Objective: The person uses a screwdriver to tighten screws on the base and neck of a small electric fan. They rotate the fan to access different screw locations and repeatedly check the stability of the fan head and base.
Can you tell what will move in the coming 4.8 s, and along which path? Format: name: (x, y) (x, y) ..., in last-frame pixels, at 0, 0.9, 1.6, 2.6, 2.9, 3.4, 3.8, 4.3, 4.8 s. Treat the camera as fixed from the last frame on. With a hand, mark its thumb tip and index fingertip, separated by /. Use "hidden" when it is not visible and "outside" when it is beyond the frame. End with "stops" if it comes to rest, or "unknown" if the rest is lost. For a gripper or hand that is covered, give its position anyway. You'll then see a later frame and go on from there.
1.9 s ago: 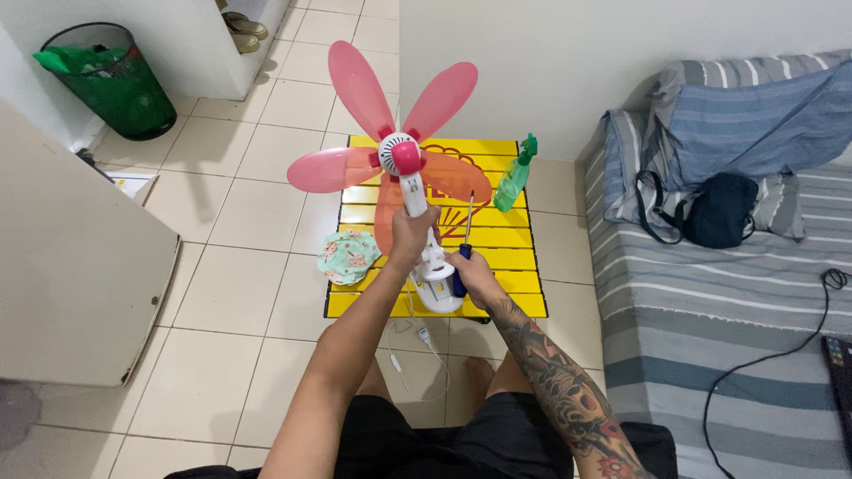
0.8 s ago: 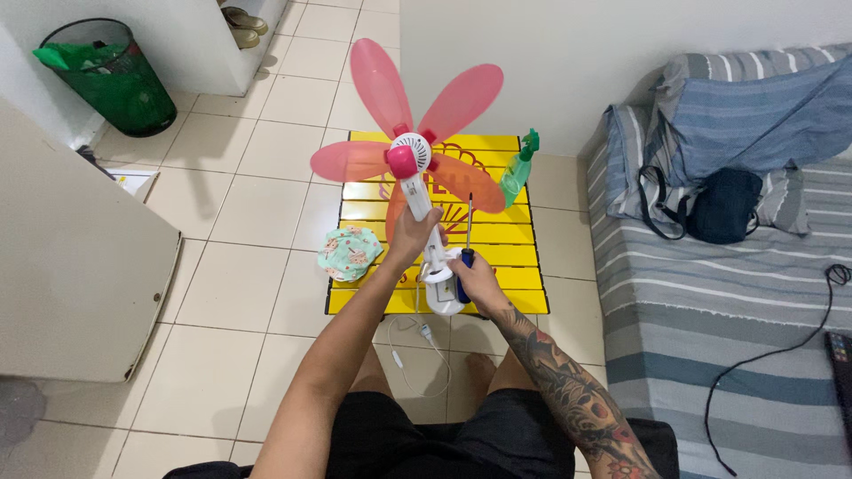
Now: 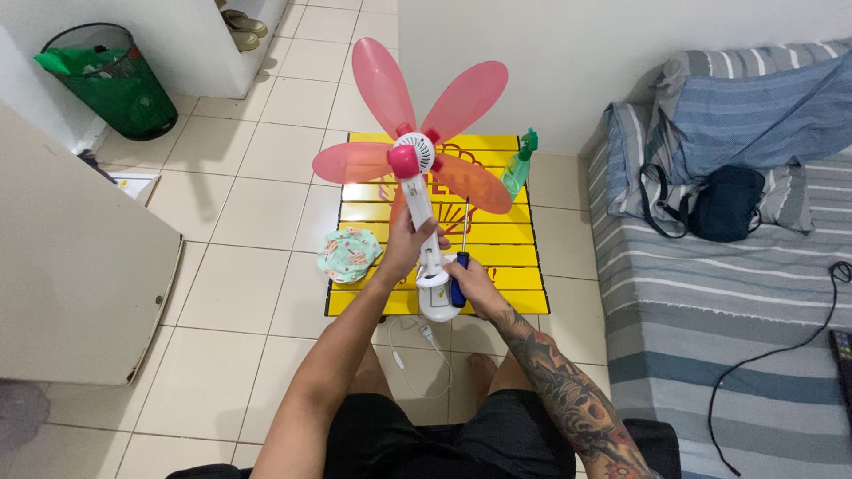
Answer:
blue-handled screwdriver: (463, 255) (457, 258) (470, 267) (465, 270) (467, 273) (471, 271) (465, 273) (468, 273) (480, 270)
left hand: (435, 218)/(430, 209) (416, 224)/(423, 213) (399, 220)/(413, 214) (413, 228)/(424, 224) (415, 230)/(425, 226) (418, 236)/(427, 229) (414, 232)/(424, 230) (414, 234)/(422, 223) (417, 234)/(412, 215)
right hand: (448, 265)/(441, 266) (453, 270)/(466, 258) (480, 282)/(481, 262) (480, 283)/(470, 266) (473, 286)/(471, 268) (473, 283)/(473, 270) (473, 287)/(472, 273) (472, 276)/(474, 269) (491, 287)/(504, 277)

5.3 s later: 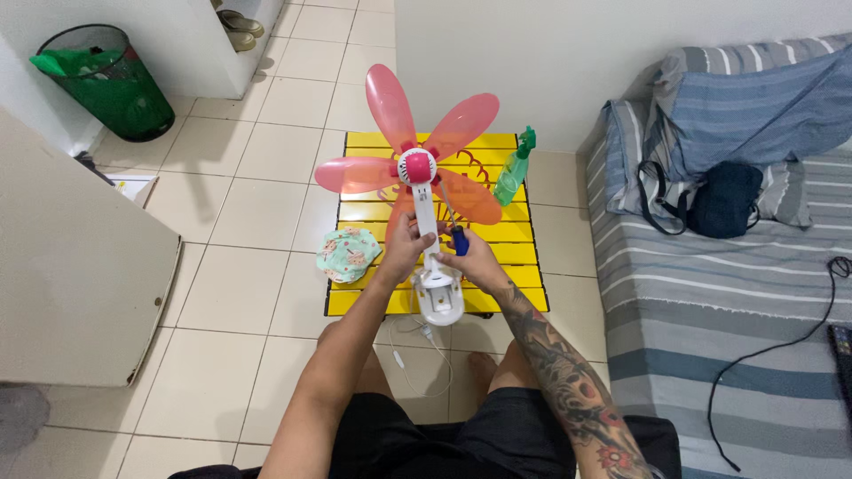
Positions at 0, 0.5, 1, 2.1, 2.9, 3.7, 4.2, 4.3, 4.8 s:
white clip fan with pink blades: (422, 194) (428, 197) (428, 206) (438, 201) (462, 196) (469, 196) (472, 189) (469, 189) (452, 190)
blue-handled screwdriver: (457, 230) (457, 235) (456, 240) (461, 242) (484, 222) (489, 221) stops
left hand: (434, 235)/(426, 215) (438, 223)/(430, 205) (395, 182)/(436, 191) (439, 203)/(442, 187) (452, 246)/(448, 228) (465, 291)/(459, 287) (451, 260)/(446, 240) (454, 256)/(449, 237) (443, 259)/(444, 239)
right hand: (437, 256)/(446, 235) (441, 266)/(443, 246) (441, 270)/(449, 257) (449, 271)/(453, 258) (455, 250)/(461, 237) (469, 248)/(470, 230) (461, 238)/(481, 227) (457, 236)/(476, 228) (458, 242)/(475, 233)

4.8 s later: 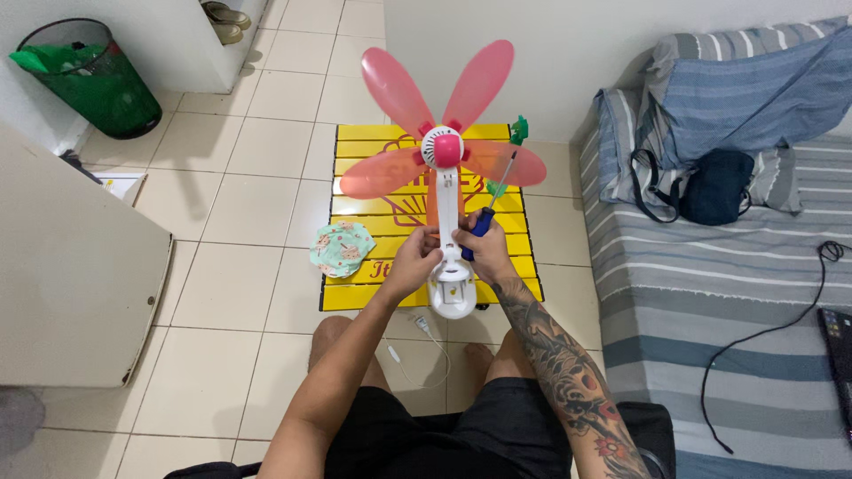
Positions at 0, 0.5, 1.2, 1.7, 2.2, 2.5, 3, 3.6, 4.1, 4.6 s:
white clip fan with pink blades: (447, 182) (445, 193) (442, 193) (448, 190) (447, 192) (445, 192) (408, 199) (383, 190) (390, 189) (389, 188)
blue-handled screwdriver: (487, 212) (485, 219) (485, 218) (484, 218) (482, 219) (482, 219) (471, 220) (479, 268) stops
left hand: (440, 253)/(440, 232) (437, 257)/(437, 235) (437, 258)/(437, 236) (436, 256)/(438, 244) (429, 261)/(431, 258) (431, 257)/(436, 248) (434, 253)/(426, 217) (419, 231)/(411, 214) stops
right hand: (454, 235)/(471, 226) (450, 246)/(467, 233) (450, 245)/(466, 233) (450, 245)/(466, 234) (449, 248)/(465, 235) (449, 249)/(466, 236) (446, 244)/(456, 238) (495, 289)/(492, 265) (492, 287)/(482, 263) (492, 271)/(489, 261)

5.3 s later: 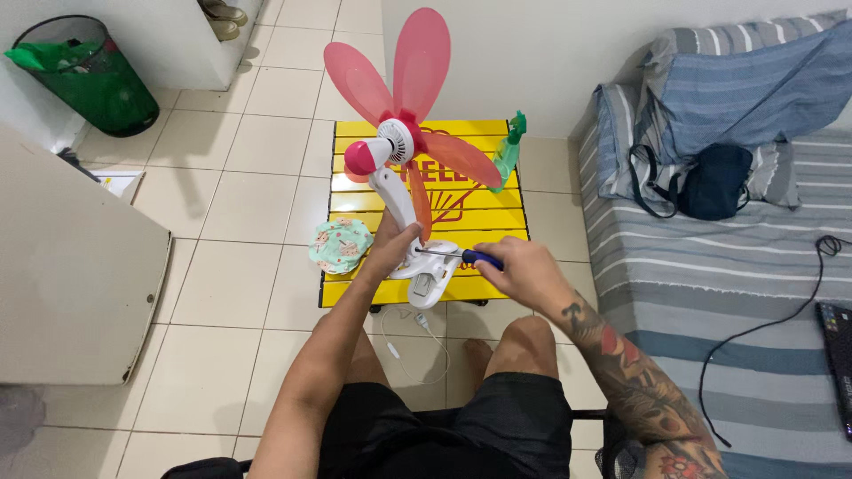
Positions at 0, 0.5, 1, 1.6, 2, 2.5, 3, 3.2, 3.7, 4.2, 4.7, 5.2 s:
white clip fan with pink blades: (389, 184) (387, 182) (398, 190) (393, 187) (368, 183) (367, 184) (371, 183) (366, 176) (368, 182) (375, 190) (370, 190) (366, 188)
blue-handled screwdriver: (466, 255) (466, 254) (463, 262) (470, 260) (483, 266) (478, 264) (479, 261) (484, 255) (471, 268) (456, 265) (481, 256) (482, 265)
left hand: (418, 226)/(410, 204) (417, 224)/(408, 200) (422, 229)/(416, 207) (418, 225)/(408, 203) (401, 217)/(392, 204) (401, 217)/(393, 206) (403, 213)/(395, 199) (401, 210)/(390, 199) (400, 211)/(387, 206) (408, 214)/(405, 214) (402, 207)/(401, 210) (392, 190)/(395, 193)
right hand: (476, 266)/(475, 248) (478, 263)/(476, 248) (473, 268)/(474, 260) (483, 266)/(485, 259) (499, 274)/(496, 259) (492, 272)/(490, 256) (494, 274)/(490, 255) (496, 266)/(501, 248) (484, 282)/(484, 261) (467, 285)/(467, 264) (493, 274)/(494, 254) (498, 283)/(498, 263)

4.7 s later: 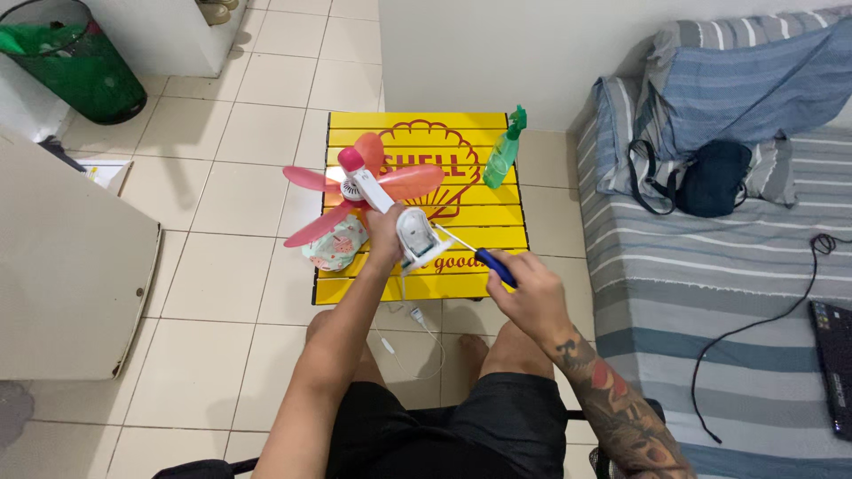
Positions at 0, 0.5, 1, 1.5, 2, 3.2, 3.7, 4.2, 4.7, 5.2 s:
left hand: (400, 202)/(399, 206) (390, 185)/(393, 188) (387, 182)/(391, 185) (399, 185)/(404, 189) stops

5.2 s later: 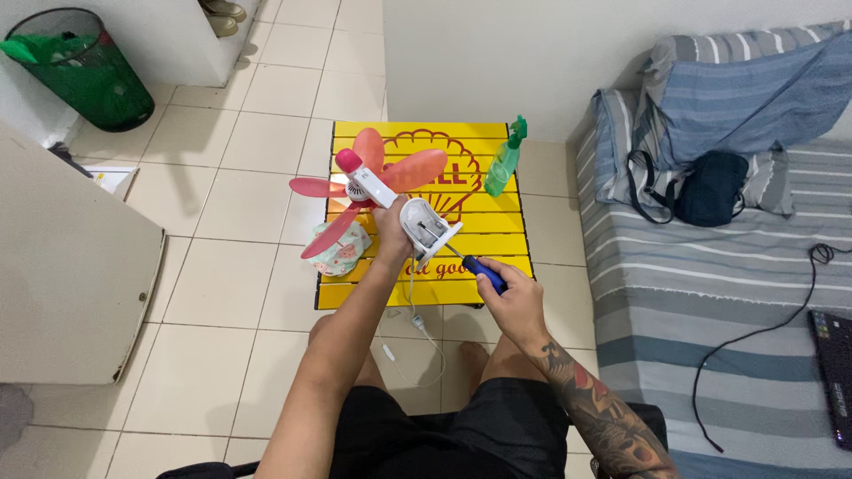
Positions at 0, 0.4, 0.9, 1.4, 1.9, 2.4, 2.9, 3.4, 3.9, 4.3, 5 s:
white clip fan with pink blades: (370, 184) (369, 185) (370, 183) (370, 182) (370, 176) (371, 174) (370, 174) (391, 175) (393, 194) (397, 192) (406, 183)
blue-handled screwdriver: (467, 261) (465, 261) (468, 263) (467, 264) (463, 266) (461, 268) (459, 280) (487, 243) (458, 217) (456, 188) (453, 200)
left hand: (401, 196)/(400, 200) (401, 196)/(399, 200) (402, 195)/(399, 200) (402, 195)/(400, 201) (402, 193)/(394, 193) (403, 192)/(401, 195) (399, 193)/(388, 189) (407, 216)/(397, 200) (414, 212)/(407, 213) (417, 201)/(403, 194) (420, 188)/(409, 172)
right hand: (479, 277)/(482, 259) (477, 283)/(478, 260) (479, 280)/(482, 261) (478, 281)/(483, 262) (472, 282)/(478, 270) (471, 283)/(472, 274) (467, 300)/(469, 299) (496, 265)/(502, 251) (469, 242)/(475, 218) (466, 214)/(471, 187) (466, 227)/(464, 202)

